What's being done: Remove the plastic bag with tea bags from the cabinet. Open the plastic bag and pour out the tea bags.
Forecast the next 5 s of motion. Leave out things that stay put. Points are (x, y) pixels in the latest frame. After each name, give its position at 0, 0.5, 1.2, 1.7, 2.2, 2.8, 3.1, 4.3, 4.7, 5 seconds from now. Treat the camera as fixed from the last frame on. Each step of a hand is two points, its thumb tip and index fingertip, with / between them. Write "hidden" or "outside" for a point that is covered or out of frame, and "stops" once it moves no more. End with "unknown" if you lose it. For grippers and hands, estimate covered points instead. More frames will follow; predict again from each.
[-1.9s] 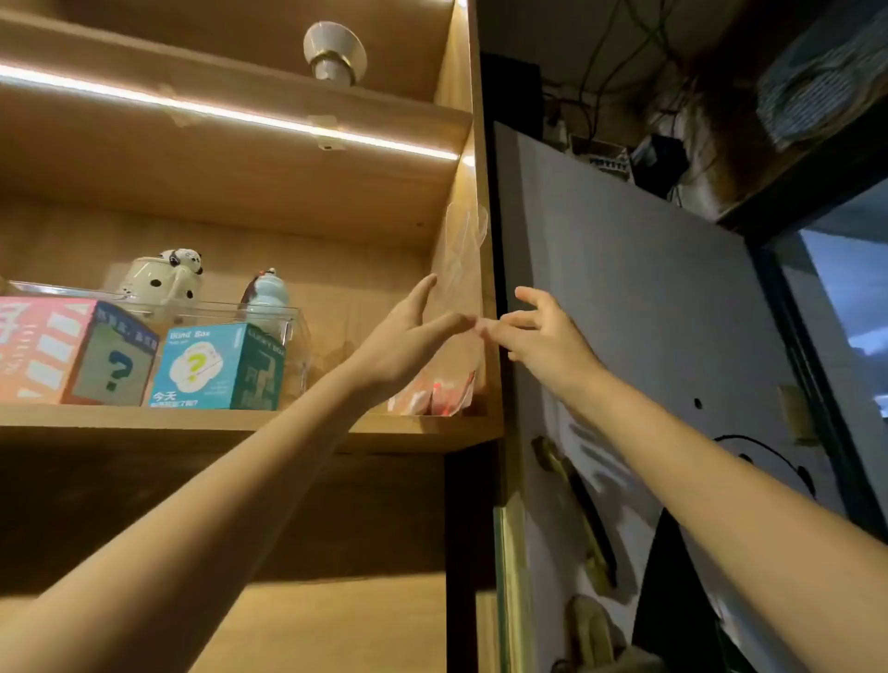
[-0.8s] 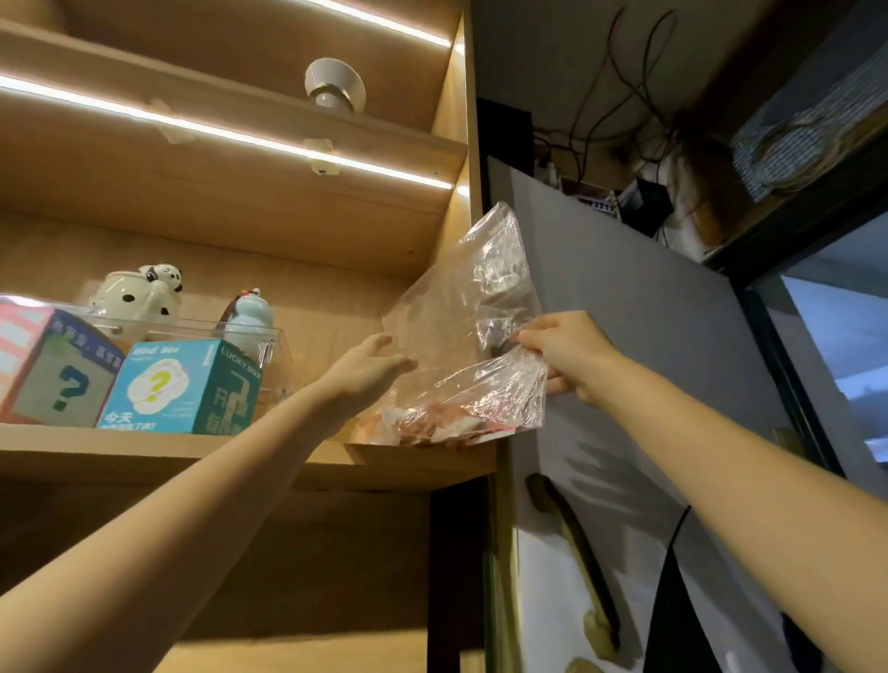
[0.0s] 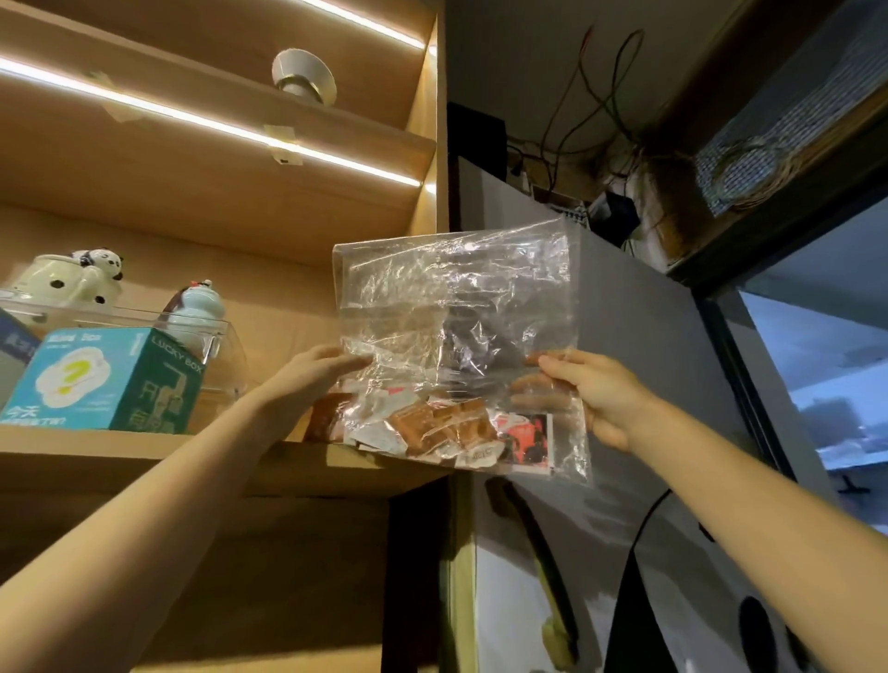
clear plastic bag with red tea bags: (461, 343) (454, 338) (458, 325) hidden hidden hidden hidden hidden hidden hidden
bunch of brown and white tea bags: (430, 427) (409, 425) (403, 504) hidden hidden hidden hidden hidden hidden hidden
left hand: (378, 358)/(367, 357) (369, 360)/(362, 369) (313, 365)/(339, 359) unknown
right hand: (535, 366)/(524, 362) (535, 362)/(520, 361) (606, 380)/(576, 373) outside unknown

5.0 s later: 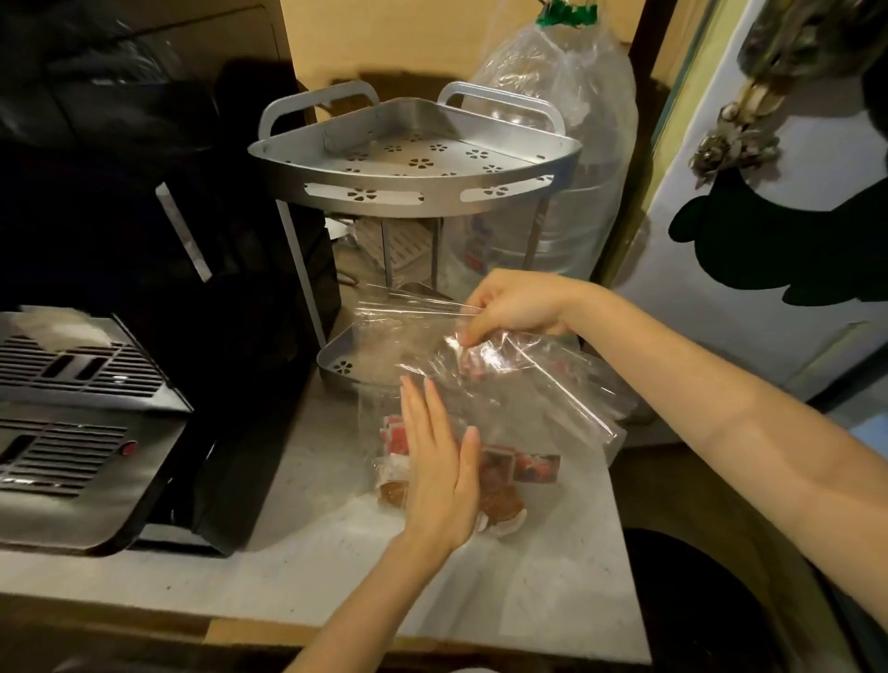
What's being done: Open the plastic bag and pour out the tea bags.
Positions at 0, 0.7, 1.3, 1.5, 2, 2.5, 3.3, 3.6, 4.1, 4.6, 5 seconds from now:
clear plastic bag: (479, 416) (459, 511) (486, 544) (495, 543) (485, 527) (486, 531) (490, 522) (485, 525) (467, 505) (463, 516) (497, 504)
clear plastic bag with red tea bags: (479, 395) (469, 523) (500, 545) (507, 546) (477, 534) stops
bunch of brown and white tea bags: (479, 502) (344, 488) (386, 484) stops
left hand: (472, 427)/(424, 375) (454, 454)/(458, 400) (509, 500)/(503, 452) (509, 484)/(505, 447) (489, 443)/(470, 399) (490, 449)/(468, 406) (490, 452)/(471, 408) (494, 460)/(477, 411) (525, 503)/(526, 464) (533, 544)/(535, 492) (525, 543)/(526, 492)
right hand: (452, 351)/(464, 355) (492, 425)/(493, 424) (540, 485)/(558, 441) (538, 467)/(547, 393) (489, 420)/(500, 382) (497, 428)/(494, 405) (569, 418)/(565, 417) (600, 430)/(599, 424) (589, 431)/(587, 421) (542, 489)/(535, 493) (624, 489)/(614, 487)

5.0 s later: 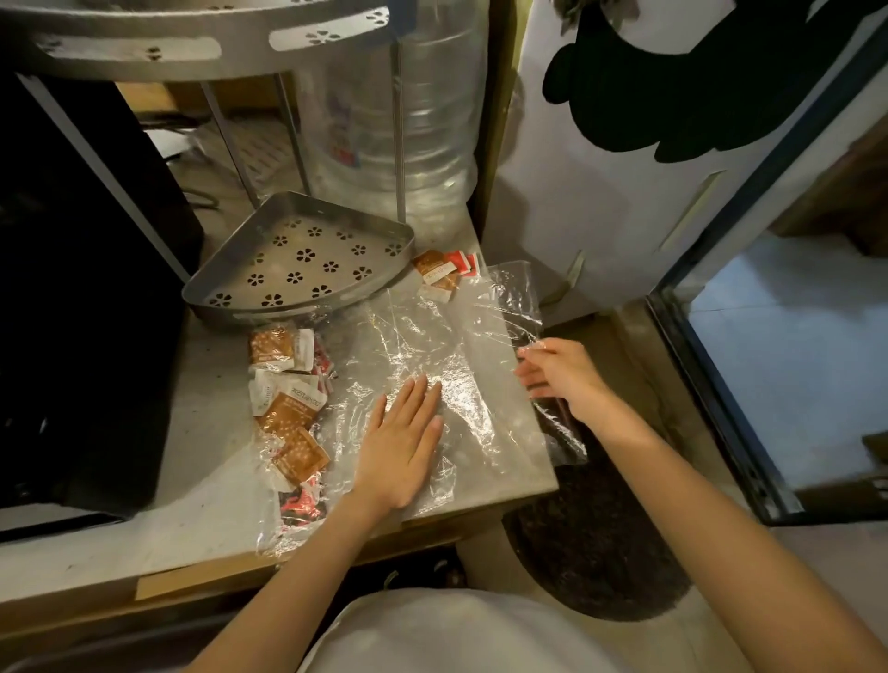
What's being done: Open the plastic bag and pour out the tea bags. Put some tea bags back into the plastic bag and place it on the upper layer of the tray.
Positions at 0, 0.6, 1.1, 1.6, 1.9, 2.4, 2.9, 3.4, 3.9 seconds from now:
clear plastic bag: (409, 395) (405, 404) (405, 404) (396, 413) (403, 411) (410, 444) (432, 460) (413, 429) (392, 327)
bunch of brown and white tea bags: (287, 409) (287, 409) (287, 409) (281, 404) (283, 392) (341, 372) (364, 376) (372, 330) (369, 210)
left hand: (436, 421)/(437, 379) (426, 395)/(440, 381) (315, 401)/(239, 358) (301, 457)/(249, 439) (300, 446)/(263, 433) (310, 404)/(309, 390) (331, 389)/(344, 375) (348, 344)/(352, 342) (351, 228)/(335, 227)
right hand: (524, 354)/(516, 355) (512, 324)/(530, 281) (298, 362)/(288, 291) (274, 391)/(268, 316) (288, 387)/(280, 320) (365, 349)/(372, 340) (389, 365)/(397, 352) (403, 324)/(398, 317) (403, 207)/(388, 189)

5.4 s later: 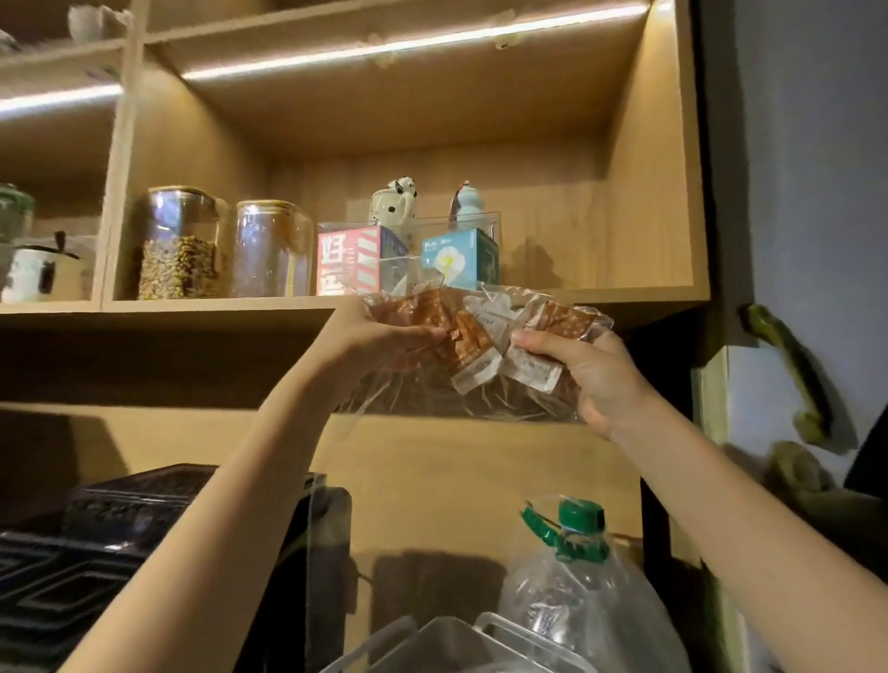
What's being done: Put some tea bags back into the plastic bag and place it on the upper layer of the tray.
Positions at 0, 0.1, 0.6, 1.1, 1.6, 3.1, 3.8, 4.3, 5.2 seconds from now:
clear plastic bag: (465, 430) (462, 452) (460, 624) (467, 661) (461, 624) (470, 574) (469, 489) (483, 481) outside
bunch of brown and white tea bags: (479, 337) (476, 362) (467, 524) (473, 610) (485, 613) outside outside stops
left hand: (445, 334)/(436, 316) (441, 361)/(434, 341) (434, 525)/(429, 516) (430, 543)/(431, 554) (404, 488)/(428, 495) (404, 561)/(411, 553) (384, 446)/(390, 438) (391, 476)/(406, 468) (425, 590)/(417, 567)
right hand: (510, 340)/(517, 323) (504, 368)/(509, 350) (493, 522)/(506, 503) (505, 578)/(502, 550) (519, 529)/(515, 519) (548, 608)/(532, 579) (546, 476)/(533, 470) (584, 480)/(564, 473) (679, 635)/(664, 589)

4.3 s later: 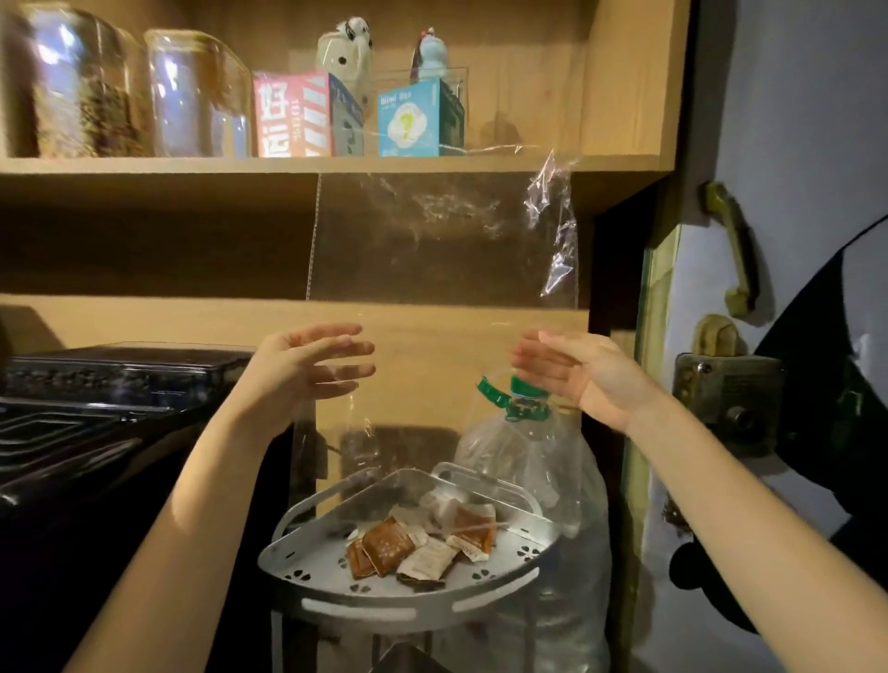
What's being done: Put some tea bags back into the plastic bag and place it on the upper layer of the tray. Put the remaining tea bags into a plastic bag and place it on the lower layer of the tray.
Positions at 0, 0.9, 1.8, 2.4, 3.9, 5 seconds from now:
clear plastic bag: (441, 340) (496, 536) (631, 488) outside outside outside
left hand: (350, 335)/(365, 328) (385, 427)/(378, 411) (365, 350)/(385, 340) outside/(398, 661) outside outside
right hand: (536, 337)/(517, 333) (602, 450)/(595, 418) (698, 474)/(686, 466) (549, 660)/(532, 642) outside outside

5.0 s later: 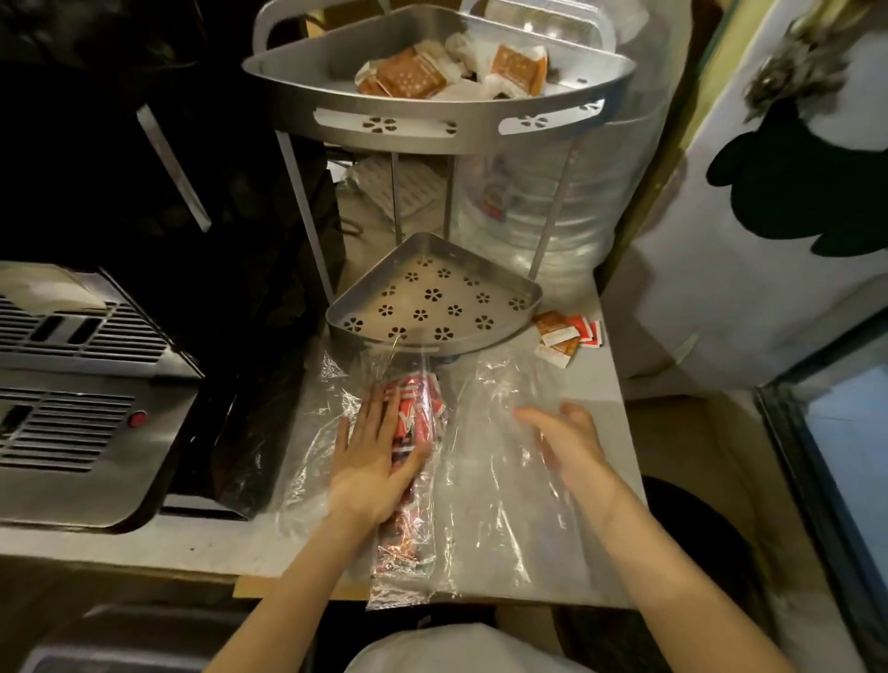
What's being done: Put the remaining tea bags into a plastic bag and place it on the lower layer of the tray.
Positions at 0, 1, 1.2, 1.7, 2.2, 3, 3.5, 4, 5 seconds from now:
clear plastic bag with red tea bags: (486, 479) (546, 462) (596, 458) (560, 458) (523, 487) (544, 478) (544, 479) (543, 467) (536, 483)
left hand: (429, 441)/(392, 384) (439, 449)/(399, 391) (424, 429)/(403, 398) (464, 389)/(464, 400) (459, 429)/(424, 408) (553, 405)/(530, 358) (545, 407)/(527, 362) (546, 406)/(541, 365) (580, 516)/(579, 461)
right hand: (509, 413)/(540, 406) (543, 332)/(547, 351) (564, 309)/(576, 332) (615, 317)/(586, 313) (578, 422)/(580, 411) (545, 375)/(537, 344) (566, 373)/(561, 370) (653, 369)/(649, 364) (577, 459)/(588, 453)

